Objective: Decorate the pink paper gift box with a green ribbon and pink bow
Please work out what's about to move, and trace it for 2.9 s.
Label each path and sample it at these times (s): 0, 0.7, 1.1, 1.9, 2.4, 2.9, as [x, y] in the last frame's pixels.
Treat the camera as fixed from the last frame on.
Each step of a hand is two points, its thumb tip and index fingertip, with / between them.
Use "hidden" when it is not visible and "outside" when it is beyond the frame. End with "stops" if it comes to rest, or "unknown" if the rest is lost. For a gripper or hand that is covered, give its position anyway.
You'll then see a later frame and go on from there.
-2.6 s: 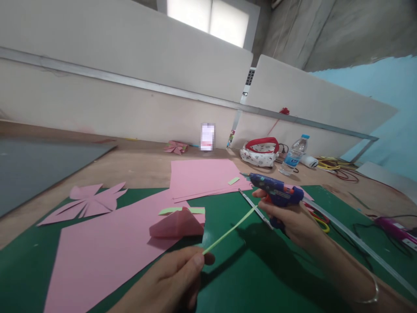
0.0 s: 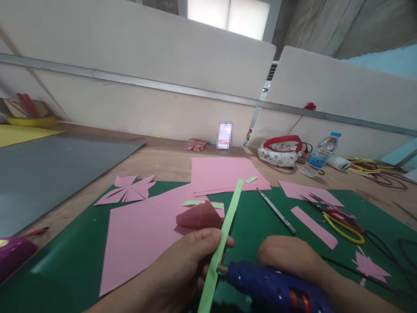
blue hot glue gun: hidden [274, 289] [266, 292] [270, 306] [296, 212] [302, 210]
long green paper strip: [223, 239] [229, 222] [228, 222] [225, 223] [246, 259] [251, 262]
left hand: [229, 233]/[232, 246] [226, 228]/[233, 249] [226, 227]/[228, 250] [224, 224]/[227, 246] [251, 261]/[248, 284] [260, 270]/[253, 289]

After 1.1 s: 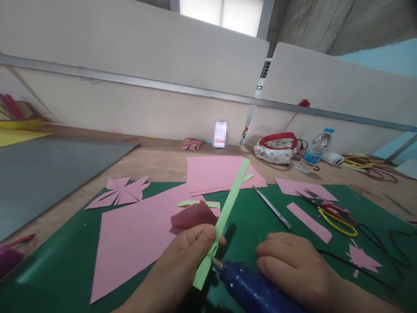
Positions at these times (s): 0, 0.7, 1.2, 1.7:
blue hot glue gun: [259, 292] [263, 306] [288, 210] [294, 208]
long green paper strip: [223, 222] [220, 222] [241, 258] [247, 261]
left hand: [221, 227]/[223, 250] [219, 224]/[222, 246] [246, 260]/[243, 283] [255, 269]/[249, 288]
right hand: [266, 266]/[268, 282] [265, 282]/[268, 299] [255, 226]/[259, 235] [255, 224]/[258, 229]

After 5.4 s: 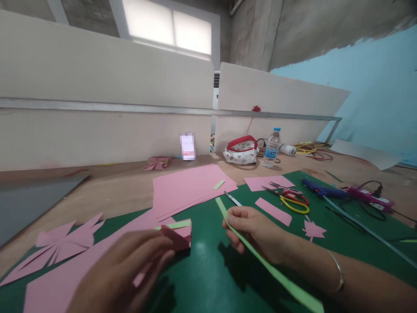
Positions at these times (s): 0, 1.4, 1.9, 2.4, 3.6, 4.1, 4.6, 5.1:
blue hot glue gun: [321, 189] [321, 189] [321, 189] [278, 165] [228, 227] [231, 229] [231, 227] [235, 228]
long green paper strip: [261, 258] [254, 250] stops
pink paper gift box with green band: [171, 238] hidden [176, 255] [171, 257] stops
right hand: [222, 217]/[226, 230] [249, 214]/[253, 215] [313, 186]/[312, 183] [280, 177]/[273, 183] [237, 239]/[251, 241] [237, 240]/[248, 242] [236, 238]/[244, 242] [238, 239]/[248, 243]

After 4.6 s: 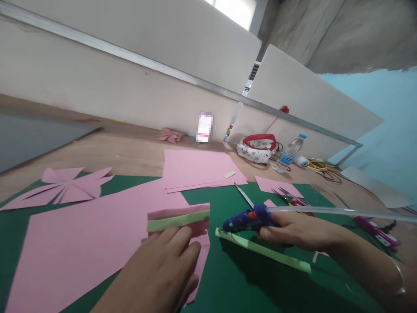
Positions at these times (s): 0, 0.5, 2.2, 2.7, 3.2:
blue hot glue gun: [248, 220] [250, 222] hidden [319, 198] [319, 198]
long green paper strip: [262, 250] [262, 250] [262, 250] [282, 233] [285, 236]

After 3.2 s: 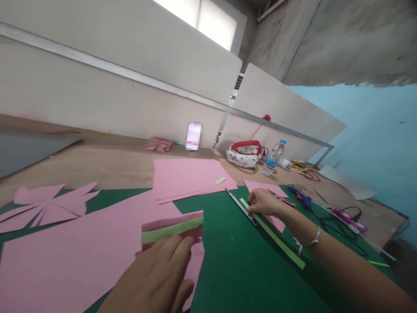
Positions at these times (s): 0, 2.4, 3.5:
long green paper strip: [272, 234] [238, 213] [239, 220]
left hand: [185, 277]/[199, 243] [181, 275]/[199, 247] [184, 277]/[194, 262]
right hand: [246, 206]/[247, 204] [209, 236]/[203, 241] [207, 253]/[205, 255]

